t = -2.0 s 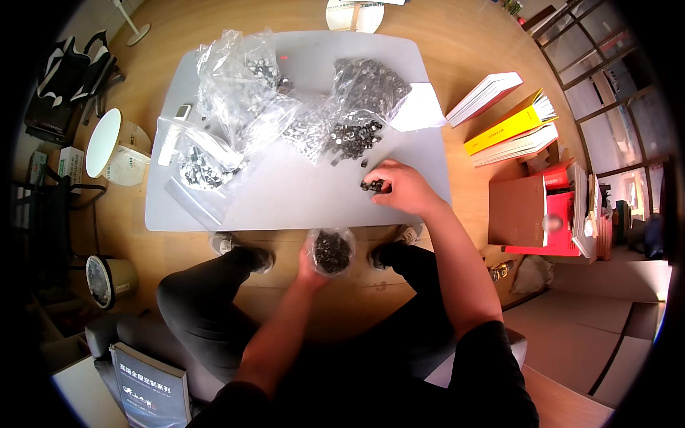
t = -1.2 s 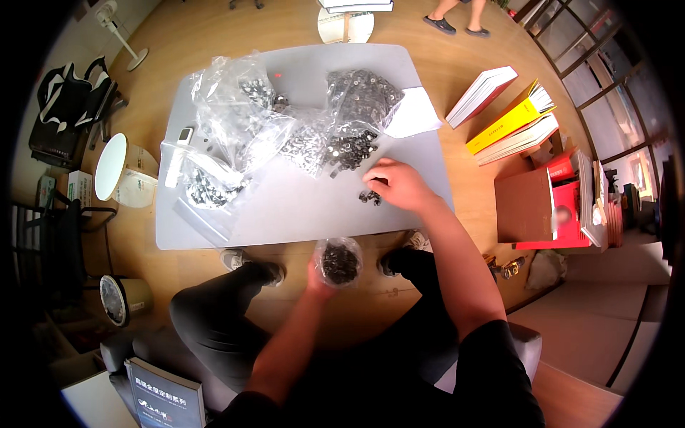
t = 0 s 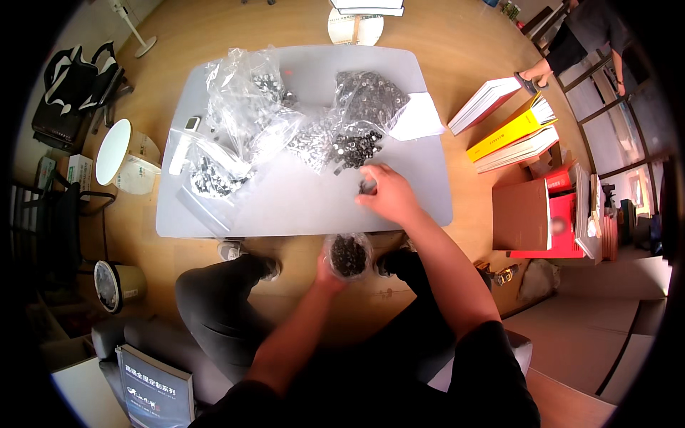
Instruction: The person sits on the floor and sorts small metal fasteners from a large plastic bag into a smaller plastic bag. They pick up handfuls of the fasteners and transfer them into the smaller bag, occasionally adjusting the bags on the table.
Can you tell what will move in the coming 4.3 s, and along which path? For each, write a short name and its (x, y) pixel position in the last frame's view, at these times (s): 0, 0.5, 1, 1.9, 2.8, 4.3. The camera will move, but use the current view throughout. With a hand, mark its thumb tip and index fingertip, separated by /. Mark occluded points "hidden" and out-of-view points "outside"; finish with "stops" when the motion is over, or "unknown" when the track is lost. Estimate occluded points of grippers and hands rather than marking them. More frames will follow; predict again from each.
small clear bag of dark nuts: (348, 256) (345, 257) (344, 257) (335, 254) stops
handful of dark metal nuts: (367, 187) (362, 180) (361, 188) (363, 182) (336, 184) (373, 186)
left hand: (329, 236)/(351, 232) (327, 239)/(347, 233) (324, 238)/(346, 231) (315, 233)/(337, 227) stops
right hand: (361, 201)/(367, 173) (358, 191)/(360, 171) (363, 206)/(353, 180) (351, 193)/(345, 177) (327, 190)/(329, 178) (369, 198)/(372, 179)

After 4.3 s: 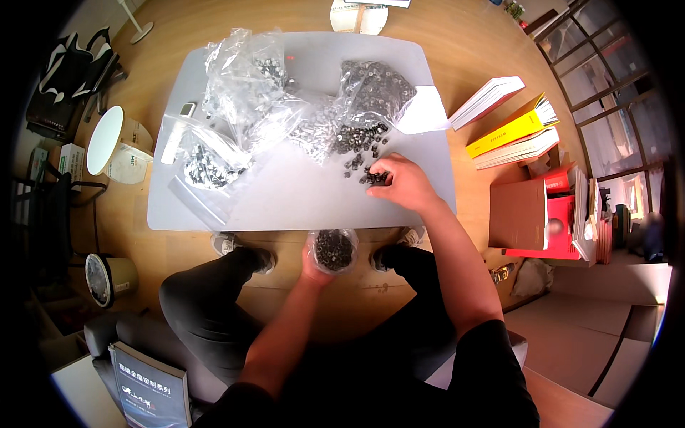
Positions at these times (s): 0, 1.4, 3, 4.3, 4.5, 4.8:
handful of dark metal nuts: (376, 179) (382, 184) (357, 182) (347, 174) (335, 212) hidden
right hand: (372, 192)/(375, 171) (384, 176)/(381, 166) (355, 195)/(348, 176) (340, 180)/(342, 170) (332, 219)/(330, 209) (368, 165)/(371, 148)

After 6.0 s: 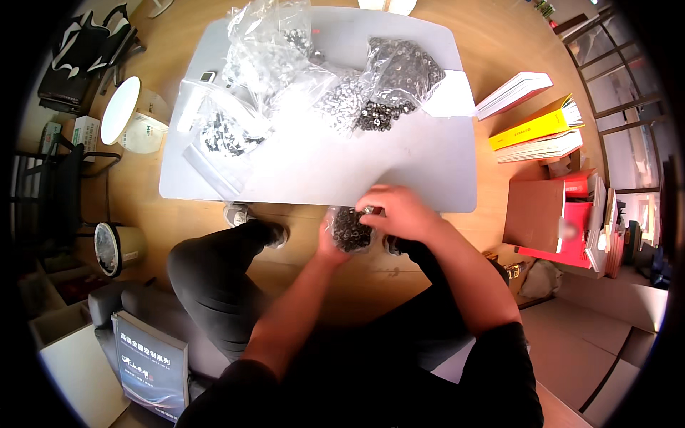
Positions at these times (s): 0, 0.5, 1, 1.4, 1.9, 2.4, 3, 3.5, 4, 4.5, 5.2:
small clear bag of dark nuts: (350, 228) (347, 253) (397, 204) (423, 153) (424, 153) (424, 153) (423, 156) (472, 134) (444, 137) (481, 102) (450, 92)
left hand: (337, 206)/(358, 201) (334, 229)/(356, 221) (368, 168)/(408, 173) (345, 242)/(352, 244) (342, 217)/(341, 218) (385, 249)/(385, 245) (405, 180)/(406, 161) (462, 134)/(477, 119) (437, 142)/(433, 137) (390, 113)/(378, 86) (389, 58)/(389, 50)
right hand: (366, 218)/(362, 206) (356, 236)/(354, 223) (434, 168)/(426, 166) (451, 144)/(449, 138) (479, 161)/(482, 151) (456, 153)/(463, 140) (440, 145)/(442, 140) (510, 111)/(507, 107) (454, 162)/(461, 119) (511, 90)/(499, 89) (462, 93)/(474, 91)

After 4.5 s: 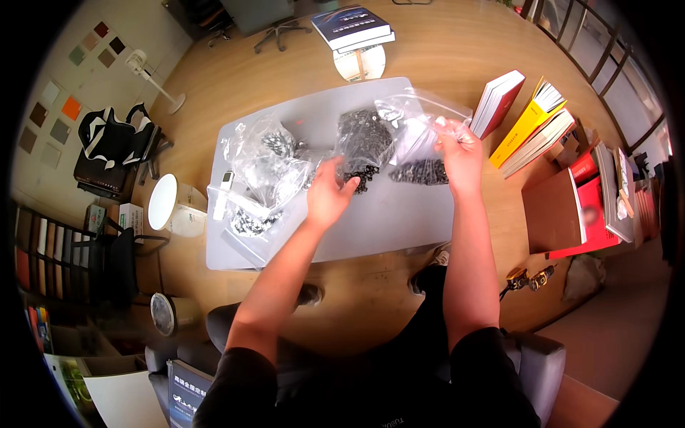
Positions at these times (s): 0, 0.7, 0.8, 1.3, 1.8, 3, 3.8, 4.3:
small clear bag of dark nuts: (421, 144) (407, 142) stops
pile of loose dark nuts: (362, 175) (362, 175) (362, 175) (369, 178) (375, 190) (365, 154) stops
left hand: (359, 179)/(345, 161) (351, 133)/(351, 125) (352, 142)/(349, 129) (385, 204)/(364, 168) (388, 198)/(370, 169) (355, 138)/(360, 137) (353, 145)/(355, 143) (373, 223)/(349, 189)
right hand: (437, 123)/(433, 125) (412, 140)/(426, 132) (416, 146)/(440, 132) (402, 210)/(407, 181) (379, 191)/(375, 185) (378, 149)/(380, 149) (402, 206)/(402, 179) (368, 207)/(366, 175)

